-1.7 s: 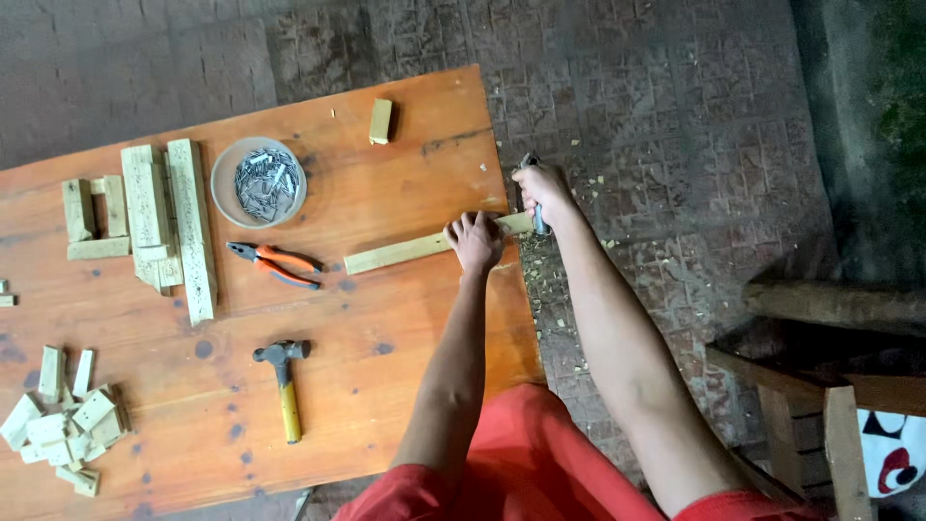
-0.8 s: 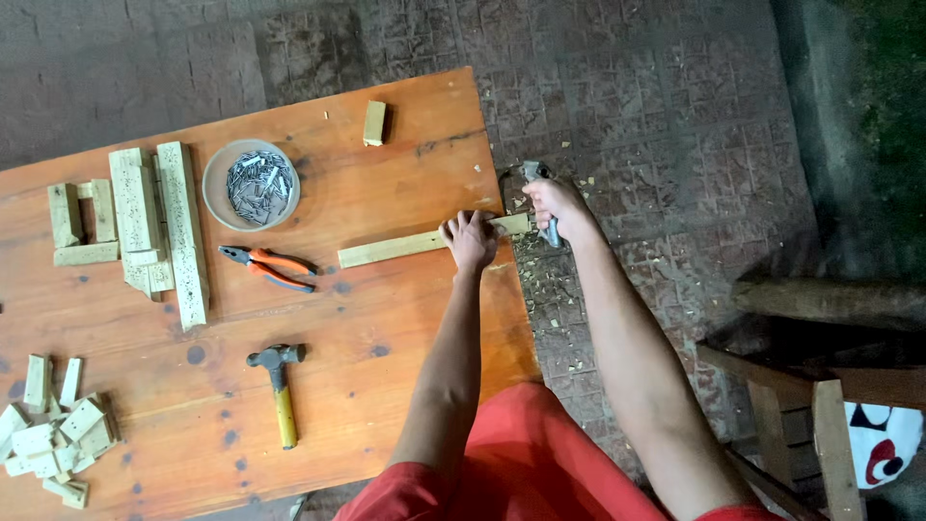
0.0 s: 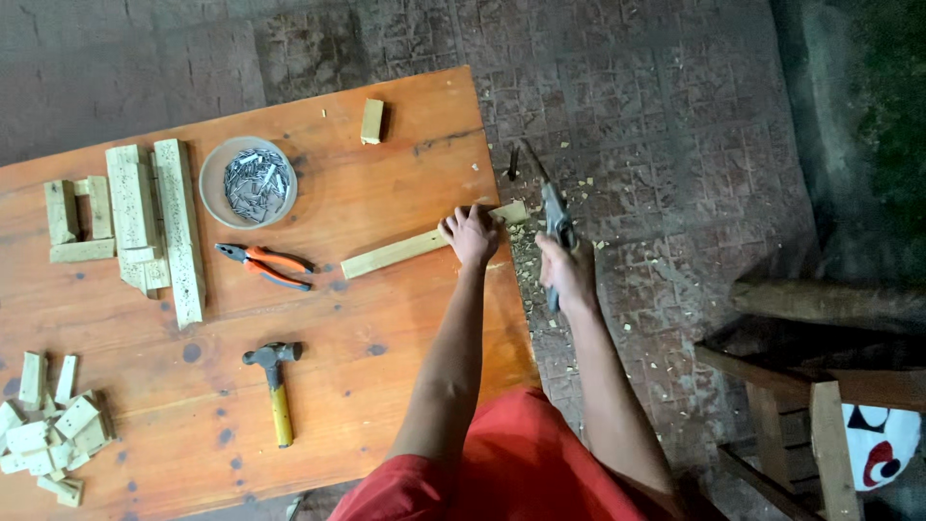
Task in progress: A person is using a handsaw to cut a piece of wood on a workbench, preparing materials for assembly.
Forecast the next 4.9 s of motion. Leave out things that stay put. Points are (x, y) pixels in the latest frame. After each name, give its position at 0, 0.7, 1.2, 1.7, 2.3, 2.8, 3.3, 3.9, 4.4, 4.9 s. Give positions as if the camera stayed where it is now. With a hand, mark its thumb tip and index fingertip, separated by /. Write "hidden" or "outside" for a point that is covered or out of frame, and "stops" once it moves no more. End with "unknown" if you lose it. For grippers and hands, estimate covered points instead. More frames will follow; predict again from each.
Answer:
hacksaw with gray handle: (550, 200) (536, 187) (537, 206) (547, 232) (538, 211) (533, 211) (550, 263) (544, 260) (533, 194) (538, 253)
right hand: (539, 236)/(545, 254) (522, 223)/(528, 243) (524, 265)/(533, 289) (547, 286)/(544, 317) (547, 253)/(530, 289) (546, 263)/(536, 298) (564, 322)/(555, 368) (552, 339)/(553, 357) (530, 237)/(522, 270) (544, 325)/(537, 361)

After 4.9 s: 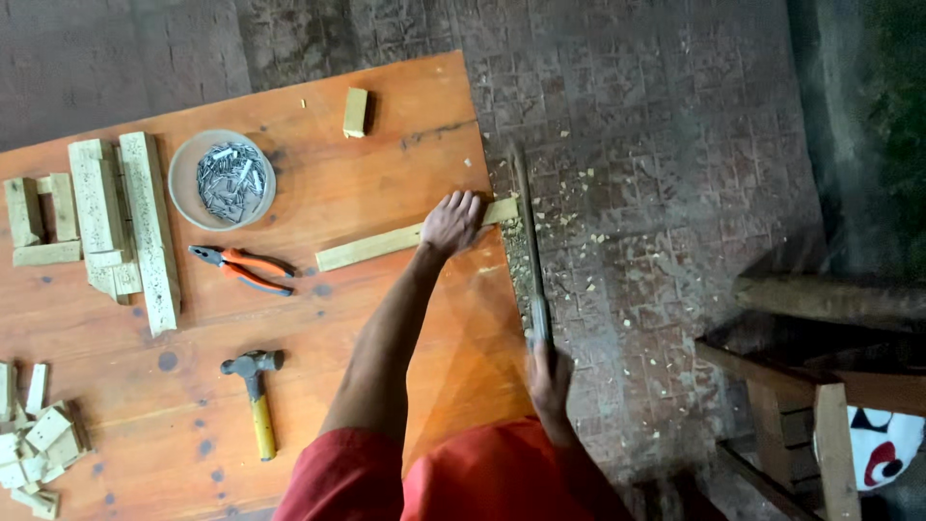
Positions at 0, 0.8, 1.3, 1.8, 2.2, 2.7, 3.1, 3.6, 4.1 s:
hacksaw with gray handle: (535, 260) (524, 174) (520, 172) (540, 205) (512, 163) (517, 188) (535, 192) (512, 166) (518, 225)
right hand: (541, 339)/(533, 377) (522, 189)/(518, 226) (508, 222)/(513, 247) (530, 242)/(531, 268) (499, 181)/(506, 195) (511, 223)/(514, 252) (527, 207)/(525, 228) (503, 170)/(505, 187) (509, 271)/(517, 309)

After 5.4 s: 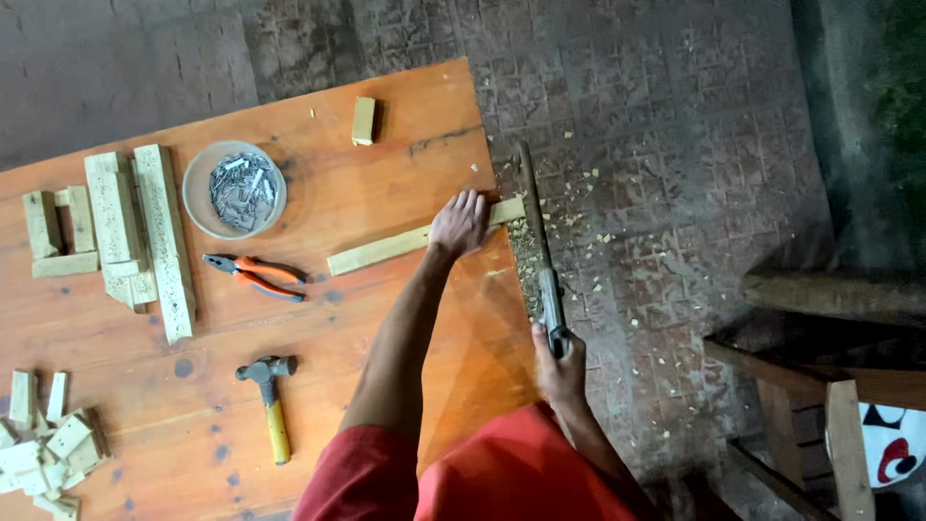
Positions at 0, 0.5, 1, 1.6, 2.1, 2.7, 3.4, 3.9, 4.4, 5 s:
hacksaw with gray handle: (544, 255) (546, 249) (528, 184) (550, 236) (534, 172) (535, 178) (546, 208) (548, 239) (538, 185) (554, 230)
right hand: (535, 326)/(539, 356) (561, 313)/(551, 362) (538, 226)/(523, 271) (567, 289)/(551, 336) (543, 215)/(526, 260) (545, 222)/(525, 261) (556, 249)/(534, 285) (560, 293)/(553, 335) (547, 231)/(531, 274) (572, 276)/(555, 331)

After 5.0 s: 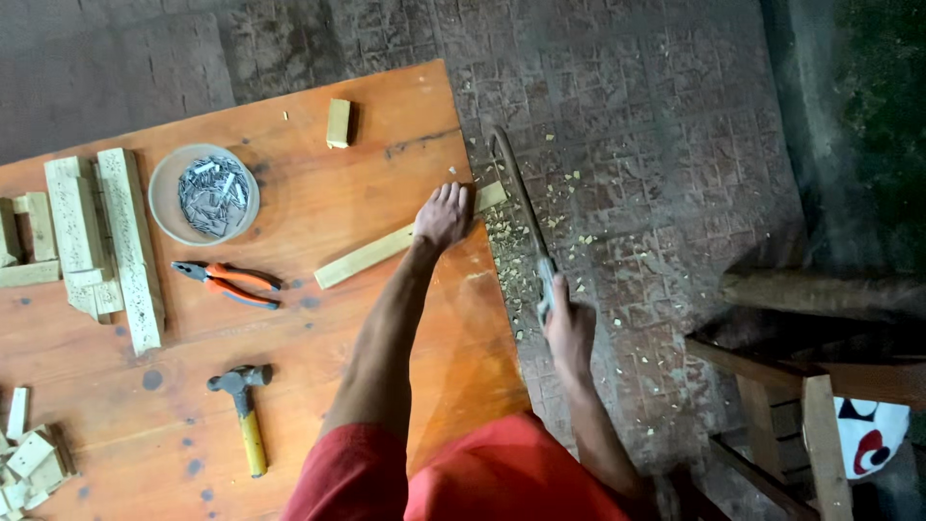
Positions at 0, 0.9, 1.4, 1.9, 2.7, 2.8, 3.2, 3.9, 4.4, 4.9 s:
hacksaw with gray handle: (532, 229) (509, 160) (523, 216) (534, 238) (504, 175) (506, 178) (523, 203) (506, 178) (530, 225) (526, 200)
long light wooden strip: (411, 234) (410, 231) (411, 235) (413, 251) stops
left hand: (475, 216)/(464, 197) (480, 219)/(461, 196) (478, 217)/(461, 192) (474, 234)/(464, 215) (479, 236)/(471, 218) (484, 244)/(473, 221) (487, 239)/(478, 198) (484, 244)/(483, 199) (479, 238)/(480, 202) (488, 237)/(481, 204)
right hand: (552, 275)/(536, 332) (523, 220)/(512, 251) (543, 276)/(533, 321) (526, 299)/(536, 317) (497, 184)/(499, 203) (496, 189)/(499, 204) (519, 237)/(520, 262) (500, 192)/(502, 206) (523, 279)/(528, 305) (517, 227)/(521, 250)

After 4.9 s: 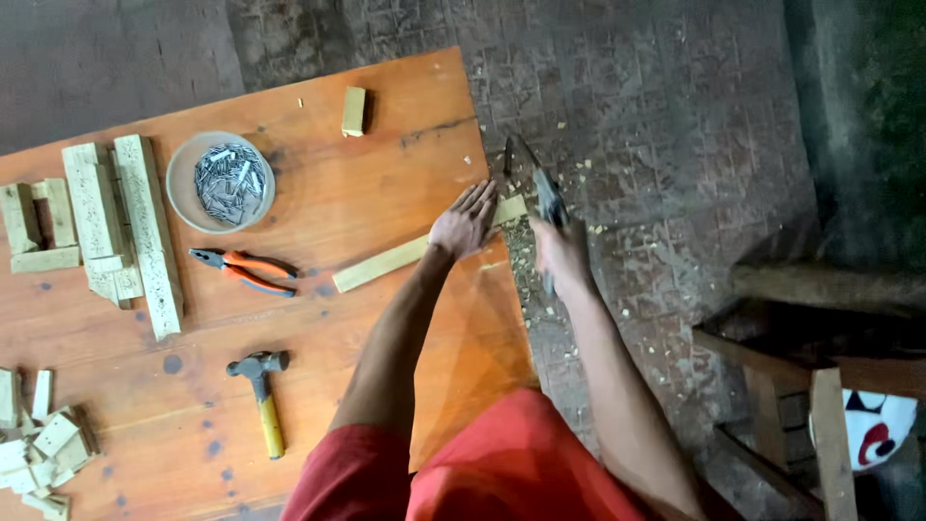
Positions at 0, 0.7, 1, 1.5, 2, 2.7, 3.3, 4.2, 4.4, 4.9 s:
hacksaw with gray handle: (544, 192) (547, 212) (561, 251) (536, 170) (546, 230) (553, 252) (547, 228) (549, 197) (535, 166) (545, 193)
right hand: (534, 220)/(538, 243) (533, 264)/(536, 286) (550, 314)/(554, 346) (529, 209)/(531, 229) (534, 303)/(550, 310) (549, 329)/(561, 359) (560, 285)/(550, 333) (566, 244)/(543, 282) (544, 205)/(528, 243) (554, 232)/(537, 265)

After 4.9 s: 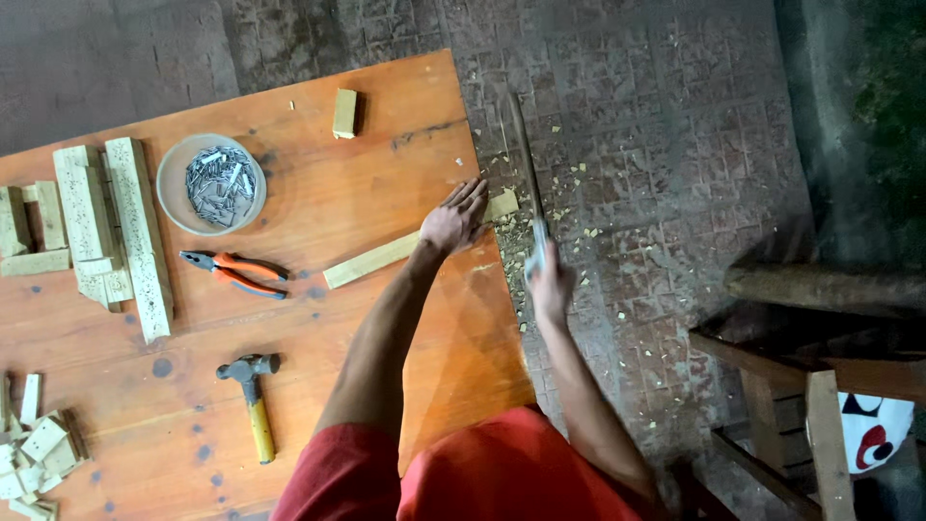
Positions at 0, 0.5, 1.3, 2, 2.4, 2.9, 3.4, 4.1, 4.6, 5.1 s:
hacksaw with gray handle: (534, 195) (550, 248) (539, 212) (553, 239) (536, 175) (535, 180) (547, 195) (537, 173) (545, 179) (541, 183)
right hand: (543, 234)/(527, 268) (573, 301)/(560, 351) (554, 257)/(532, 299) (572, 296)/(558, 342) (548, 217)/(529, 251) (549, 230)/(535, 270) (564, 241)/(552, 277) (551, 217)/(533, 254) (558, 216)/(540, 255) (553, 226)/(532, 266)

